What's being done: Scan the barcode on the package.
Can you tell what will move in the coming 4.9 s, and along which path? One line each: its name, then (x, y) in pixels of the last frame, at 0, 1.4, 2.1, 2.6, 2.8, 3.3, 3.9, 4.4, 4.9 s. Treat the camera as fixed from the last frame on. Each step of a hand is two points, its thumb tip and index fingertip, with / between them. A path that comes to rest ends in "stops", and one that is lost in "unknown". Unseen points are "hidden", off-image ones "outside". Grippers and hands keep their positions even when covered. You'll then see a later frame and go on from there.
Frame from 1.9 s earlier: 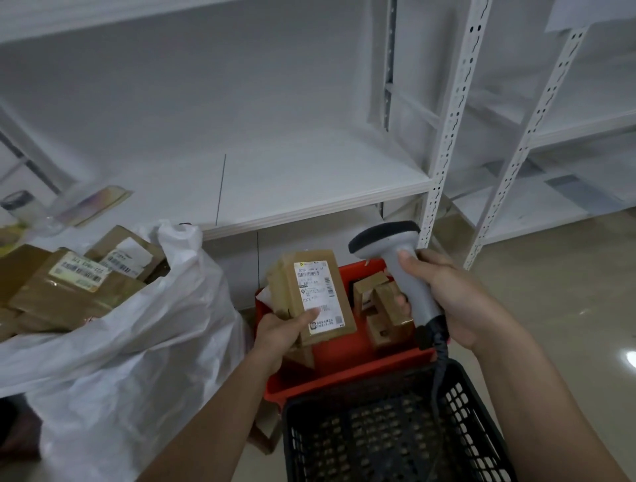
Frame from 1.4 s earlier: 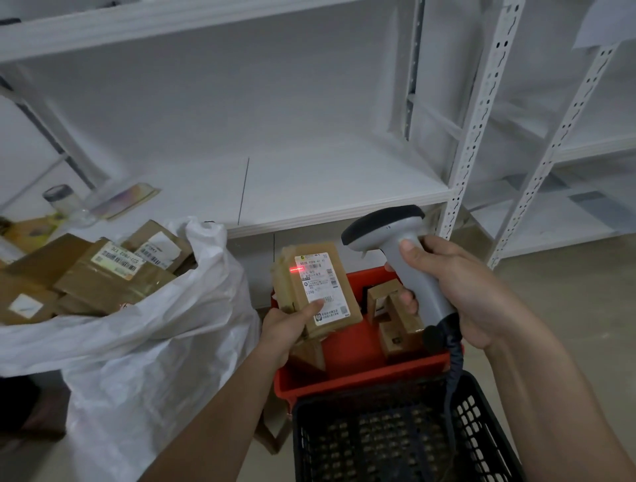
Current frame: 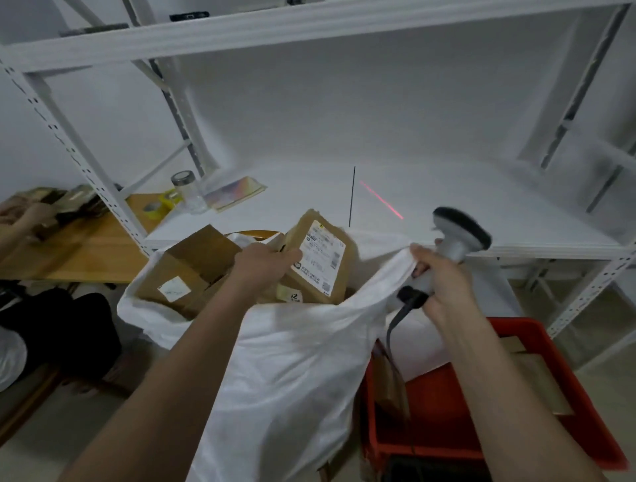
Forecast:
gray barcode scanner: (447, 248) (534, 432) outside outside outside outside outside outside outside
cardboard box with white label: (316, 258) hidden (347, 305) stops
flat cardboard box with pink sticker: (391, 388) (391, 392) (536, 371) (536, 352) (532, 347) (590, 416) (508, 344) (496, 337) (362, 209)
large white woven sack: (283, 368) (235, 335) stops
left hand: (296, 250)/(289, 261) (383, 400)/(399, 369) (545, 376)/(572, 406) (569, 394)/(556, 378) (559, 408)/(558, 387) (531, 403)/(557, 305) (504, 366)/(499, 371) (492, 368)/(473, 361) (356, 246)/(321, 224)
right hand: (409, 249)/(424, 243) (520, 417)/(515, 423) (635, 415)/outside (635, 428)/outside (632, 443)/(635, 412) outside outside outside outside/(630, 337)

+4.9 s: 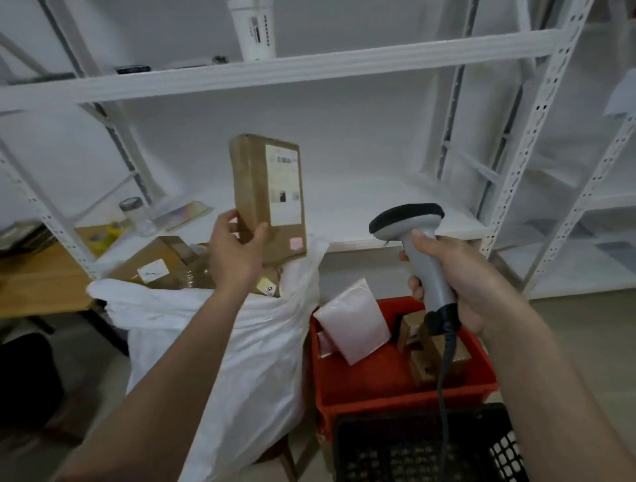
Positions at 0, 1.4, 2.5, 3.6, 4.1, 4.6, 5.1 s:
gray barcode scanner: (421, 256) (359, 277) (315, 255) (287, 250) (291, 272) (360, 296) (497, 325)
flat cardboard box with pink sticker: (269, 199) (255, 250) (216, 257) hidden hidden hidden hidden
large white woven sack: (234, 363) (234, 363) (159, 345) (118, 349) (128, 334) (215, 326) (215, 326)
left hand: (265, 221)/(241, 210) (227, 255)/(239, 240) (183, 288)/(191, 280) (140, 294)/(141, 282) (179, 290)/(207, 231) (283, 288)/(291, 234) (399, 335)/(405, 313)
right hand: (404, 230)/(401, 243) (335, 274)/(340, 280) (297, 250)/(303, 258) (263, 252)/(281, 253) (269, 271)/(278, 277) (333, 291)/(345, 296) (467, 319)/(481, 320)

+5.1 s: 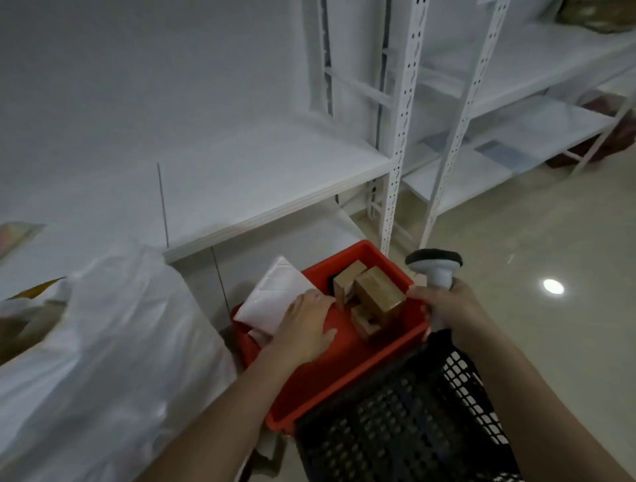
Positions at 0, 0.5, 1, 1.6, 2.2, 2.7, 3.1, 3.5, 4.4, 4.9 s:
gray barcode scanner: (437, 283) (436, 302) (460, 302) (462, 300) (426, 318) (459, 318) (441, 307) (442, 323) (396, 301) (212, 300)
chunky taped cardboard box: (380, 292) (383, 288) (392, 290) (393, 294) (353, 330) (363, 336) (349, 372) (312, 320) (252, 300) outside
left hand: (336, 327)/(336, 295) (369, 298)/(397, 275) (384, 309)/(376, 269) (393, 315)/(360, 294) (287, 299)/(308, 310) (314, 321)/(333, 318) (298, 311)/(332, 347) (308, 354)/(292, 332) (257, 339)/(229, 333) outside
right hand: (405, 286)/(419, 281) (416, 302)/(426, 301) (436, 302)/(446, 303) (428, 301)/(435, 291) (385, 385)/(409, 299) (435, 314)/(438, 289) (404, 335)/(411, 294) (423, 295)/(407, 315) (364, 252)/(352, 283) (175, 265)/(185, 300)

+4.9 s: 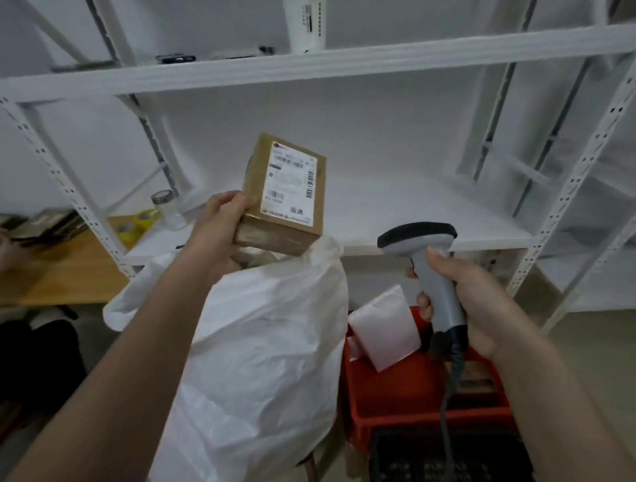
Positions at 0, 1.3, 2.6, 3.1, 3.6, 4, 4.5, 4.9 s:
gray barcode scanner: (431, 273) (558, 362) (610, 376) (612, 355) (617, 375) outside outside outside
chunky taped cardboard box: (282, 195) hidden hidden (275, 250) stops
cardboard box with blue-marked label: (475, 379) (475, 379) (527, 331) (510, 323) (517, 383) (557, 315) (473, 305) (446, 288)
left hand: (257, 197)/(246, 191) (455, 345)/(457, 341) (499, 326)/(507, 334) (501, 333)/(472, 314) (555, 329)/(527, 284) (558, 370)/(504, 332) (470, 343)/(431, 313) (447, 327)/(407, 301)
right hand: (422, 246)/(409, 269) (560, 346)/(539, 358) (576, 361)/(572, 365) (573, 343)/(579, 344) (599, 404)/(565, 359) (622, 352)/(591, 355) outside/(626, 329) outside

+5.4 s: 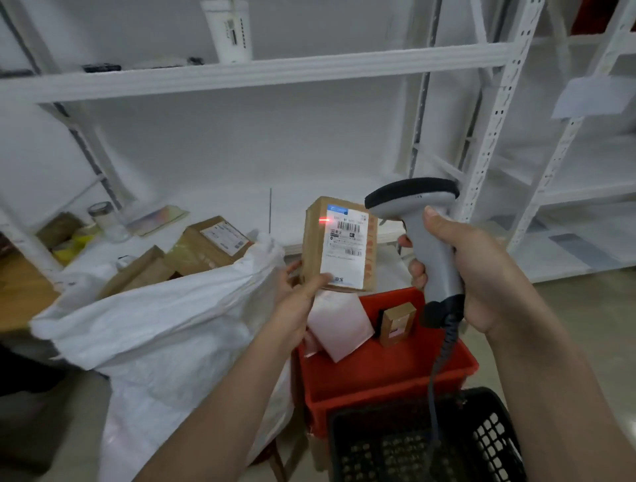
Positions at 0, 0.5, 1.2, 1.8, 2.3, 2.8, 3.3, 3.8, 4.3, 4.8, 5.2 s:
gray barcode scanner: (427, 238) (251, 243) (265, 242) (397, 247) (448, 316) (463, 344) (500, 323) (474, 303) (442, 244) (436, 232) (375, 258)
cardboard box with blue-marked label: (340, 245) (92, 217) (158, 249) (143, 253) stops
flat cardboard box with yellow-white label: (397, 323) (397, 323) (397, 323) (397, 323) (399, 309) (405, 336) (431, 305) (392, 292) (354, 292) (348, 283) (300, 268)
left hand: (329, 276)/(305, 260) (51, 221)/(34, 226) (98, 237)/(106, 253) (317, 217)/(320, 205) (394, 311)/(387, 297) (397, 325)/(393, 324) (393, 280)/(391, 285) (387, 305)/(371, 285) (350, 301)/(339, 288) (342, 292)/(330, 277) (284, 285)/(281, 273)
right hand: (418, 204)/(401, 231) (230, 222)/(235, 238) (247, 225)/(252, 239) (382, 231)/(382, 243) (440, 309)/(438, 312) (455, 333)/(452, 341) (476, 312)/(476, 317) (466, 285)/(464, 297) (435, 214)/(423, 240) (426, 202)/(414, 225) (349, 247)/(355, 261)

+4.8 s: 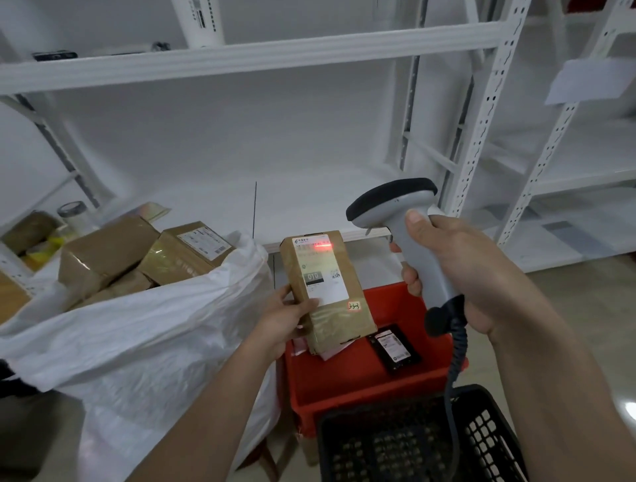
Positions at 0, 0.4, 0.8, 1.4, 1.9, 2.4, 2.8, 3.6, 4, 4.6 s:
gray barcode scanner: (414, 241) (352, 267) (270, 278) (167, 240) (189, 245) (242, 280) (234, 301) (308, 301) (454, 337) (445, 362)
flat cardboard box with yellow-white label: (327, 290) (268, 278) (157, 262) (39, 233) (97, 274) (130, 298) hidden hidden hidden hidden
large white woven sack: (164, 358) (164, 358) (164, 358) (117, 397) (103, 399) (136, 387) (138, 386) (194, 341) stops
left hand: (321, 300)/(309, 283) (254, 297)/(253, 282) (152, 280)/(174, 264) (45, 351)/(53, 346) (25, 337)/(43, 335) (59, 312)/(76, 296) (82, 304)/(83, 307) (189, 348)/(202, 334) (337, 359)/(344, 340) (328, 300)/(313, 287)
right hand: (403, 208)/(391, 232) (323, 255)/(331, 270) (239, 282)/(255, 282) (145, 251)/(168, 234) (174, 277)/(192, 243) (205, 285)/(250, 273) (213, 311)/(218, 315) (281, 296)/(294, 299) (425, 331)/(441, 334) (428, 354)/(434, 358)

